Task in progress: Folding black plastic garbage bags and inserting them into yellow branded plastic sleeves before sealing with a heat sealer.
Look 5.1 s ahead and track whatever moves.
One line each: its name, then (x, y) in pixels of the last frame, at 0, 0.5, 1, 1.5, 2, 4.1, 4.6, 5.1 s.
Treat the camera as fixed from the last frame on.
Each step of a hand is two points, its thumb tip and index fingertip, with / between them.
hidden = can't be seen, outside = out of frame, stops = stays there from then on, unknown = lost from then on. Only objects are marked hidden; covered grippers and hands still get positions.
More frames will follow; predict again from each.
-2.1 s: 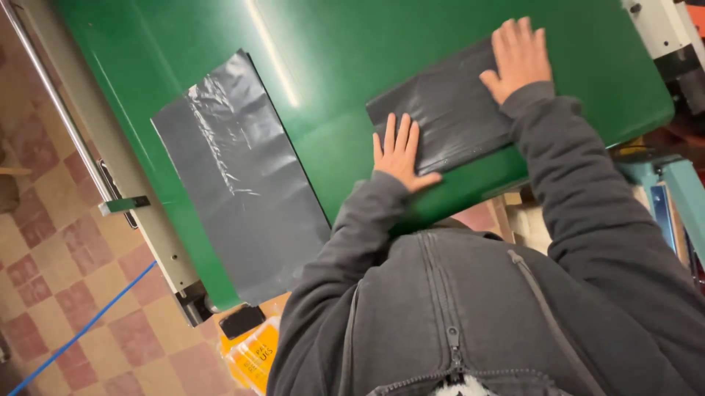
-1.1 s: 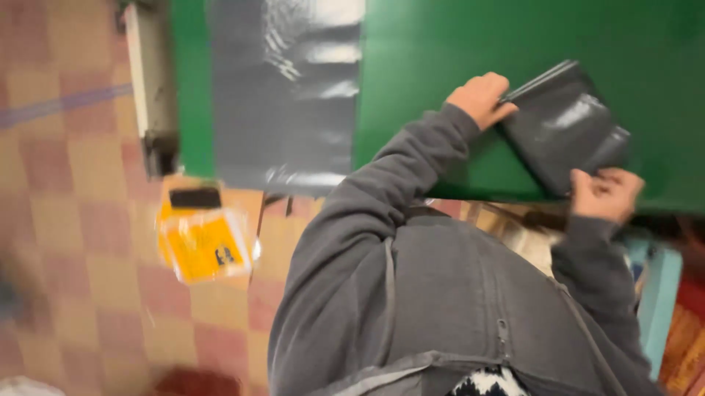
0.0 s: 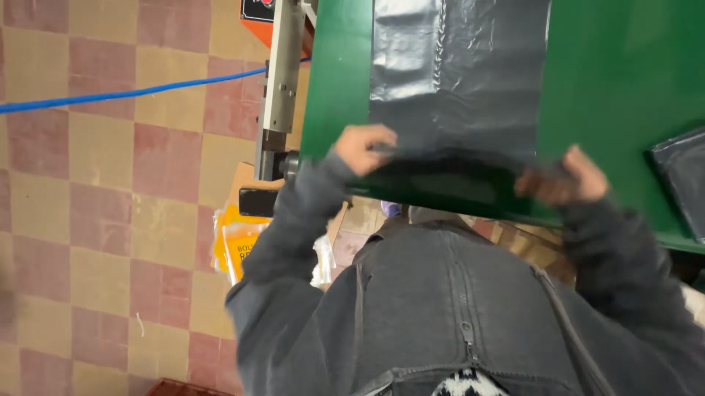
black garbage bag stack: (457, 88) (475, 40) (472, 41) (475, 77) (469, 108) (466, 155) (505, 163) (549, 182)
yellow printed plastic sleeve: hidden hidden hidden hidden hidden (275, 246) (374, 97) (442, 75)
left hand: (385, 152)/(393, 137) (398, 51)/(391, 52) (379, 41)/(373, 48) (376, 55)/(368, 48) (400, 162)/(403, 125) (290, 252)/(288, 252) (418, 132)/(417, 128) (486, 128)/(482, 118)

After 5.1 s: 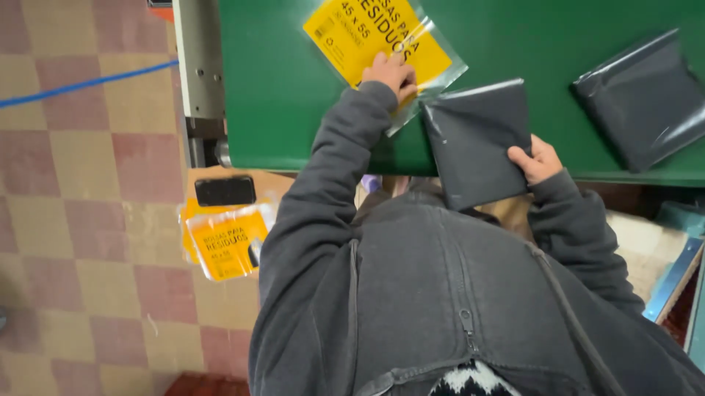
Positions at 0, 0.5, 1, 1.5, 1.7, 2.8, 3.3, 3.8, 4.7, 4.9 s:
black garbage bag stack: (479, 143) (474, 135) (422, 147) (419, 161) (409, 140) (315, 190) hidden hidden hidden hidden
yellow printed plastic sleeve: (380, 46) (380, 52) (385, 60) (383, 63) (378, 62) (291, 179) (309, 143) (324, 113) stops
yellow printed plastic sleeve: hidden hidden hidden hidden hidden (168, 276) (224, 244) (227, 243) (213, 245) (205, 237)
left hand: (416, 95)/(410, 86) (420, 94)/(414, 81) (420, 89)/(424, 79) (436, 96)/(446, 77) (371, 110)/(358, 103) (284, 229)/(294, 232) (282, 232)/(273, 232) (258, 232)/(256, 235) (234, 248)/(230, 252) (206, 240)/(208, 238)
right hand: (510, 153)/(504, 138) (492, 146)/(491, 137) (429, 144)/(433, 131) (426, 142)/(431, 136) (443, 113)/(442, 106) unknown

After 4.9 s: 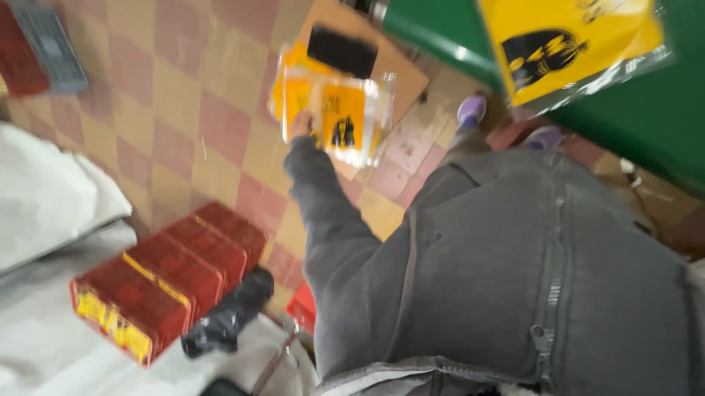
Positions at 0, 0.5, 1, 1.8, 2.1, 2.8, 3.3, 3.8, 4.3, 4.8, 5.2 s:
yellow printed plastic sleeve: (573, 46) (573, 46) (573, 46) (573, 46) (573, 46) (573, 46) (573, 46) (573, 46) (595, 47) (625, 49) (657, 50)
yellow printed plastic sleeve: (325, 110) outside outside outside outside outside outside hidden outside outside outside
left hand: (324, 113)/(325, 112) outside outside outside outside outside (683, 187)/(672, 180) outside/(700, 122) (570, 39)/outside (624, 43)/outside (676, 110)/outside
right hand: (359, 104)/(364, 94) outside outside outside outside outside outside outside (669, 54)/(674, 56) (647, 63)/(654, 62) outside

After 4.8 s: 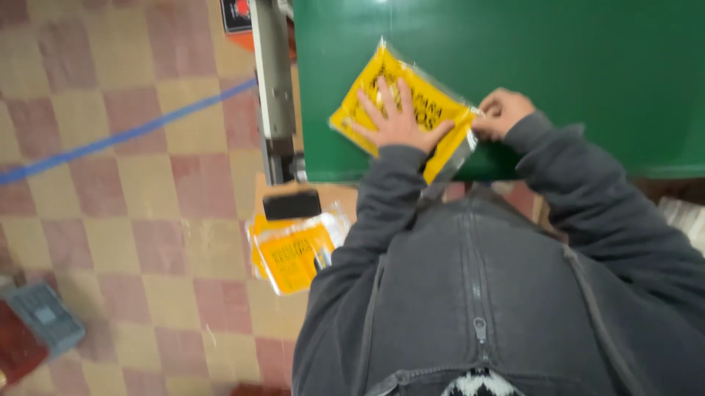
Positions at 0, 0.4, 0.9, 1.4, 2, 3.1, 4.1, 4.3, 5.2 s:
yellow printed plastic sleeve: (431, 126) (452, 129) outside (683, 290) (692, 261) outside outside outside outside
yellow printed plastic sleeve: (405, 116) (487, 131) outside outside outside outside outside outside outside
left hand: (452, 122)/(398, 79) (493, 150)/(471, 84) outside outside outside outside outside outside outside
right hand: (477, 119)/(482, 117) (536, 140)/(541, 137) outside outside outside outside outside outside outside

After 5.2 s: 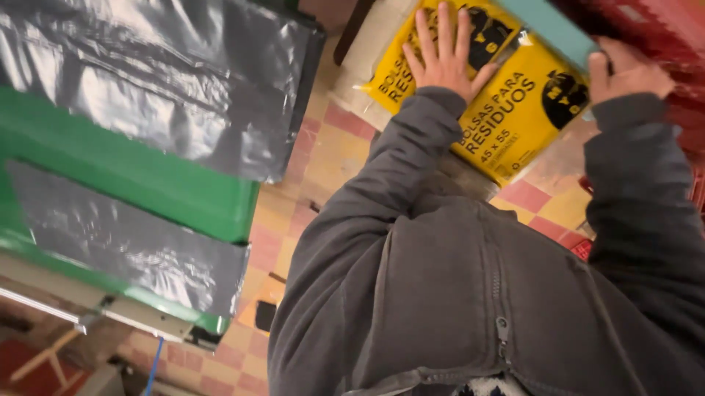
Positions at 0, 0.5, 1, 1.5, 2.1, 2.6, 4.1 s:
yellow printed plastic sleeve: (435, 53) (431, 50) (425, 47) (430, 50) (431, 48) (423, 62) hidden
yellow printed plastic sleeve: (518, 110) (518, 110) (518, 110) (518, 110) (518, 110) (496, 102) hidden
teal heat sealer arm: (545, 24) (545, 23) (526, 5) outside (543, 9) outside outside
black garbage bag stack: (165, 77) (165, 77) (165, 77) (165, 77) (165, 77) (165, 77) (171, 106)
left hand: (498, 58)/(463, 5) (465, 76)/(415, 28) (426, 100)/(373, 61) (441, 62)/(389, 17) (428, 44)/(390, 3) (416, 50)/(404, 30) (233, 179)/(216, 167)
right hand: (601, 58)/(604, 42) (597, 68)/(601, 45) (592, 56)/(597, 37) (582, 48)/(596, 35) (584, 63)/(611, 48) (515, 109)/(547, 103) (520, 25)/(504, 28)

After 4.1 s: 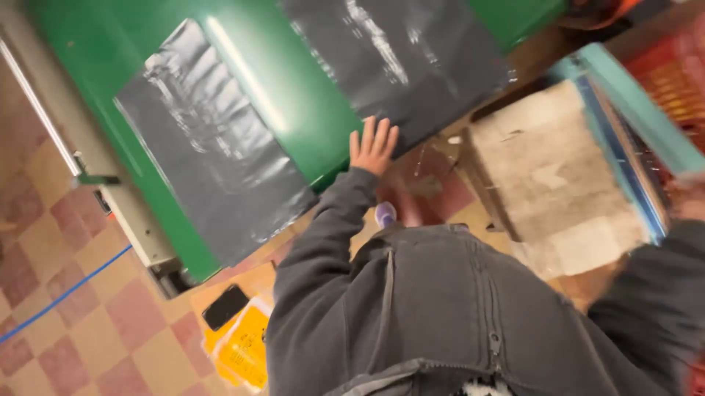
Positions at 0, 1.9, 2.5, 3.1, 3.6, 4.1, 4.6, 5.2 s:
black garbage bag stack: (402, 61) (366, 26) (380, 43) (385, 66) (420, 71) (397, 55) (386, 43) (386, 43)
black garbage bag stack: (211, 143) (211, 143) (211, 143) (211, 143) (211, 143) (211, 143) (256, 163) (252, 125)
left hand: (382, 141)/(390, 120) (310, 52)/(307, 68) (364, 48)/(347, 14) (360, 130)/(354, 124) (371, 62)/(371, 69) (347, 46)/(329, 54) (231, 244)/(220, 227) (172, 179)/(169, 176)
right hand: (684, 145)/(668, 144) outside (354, 53)/(357, 25) (365, 124)/(357, 90) (443, 92)/(442, 84) (409, 83)/(427, 67) (288, 196)/(262, 181) (253, 101)/(253, 91)

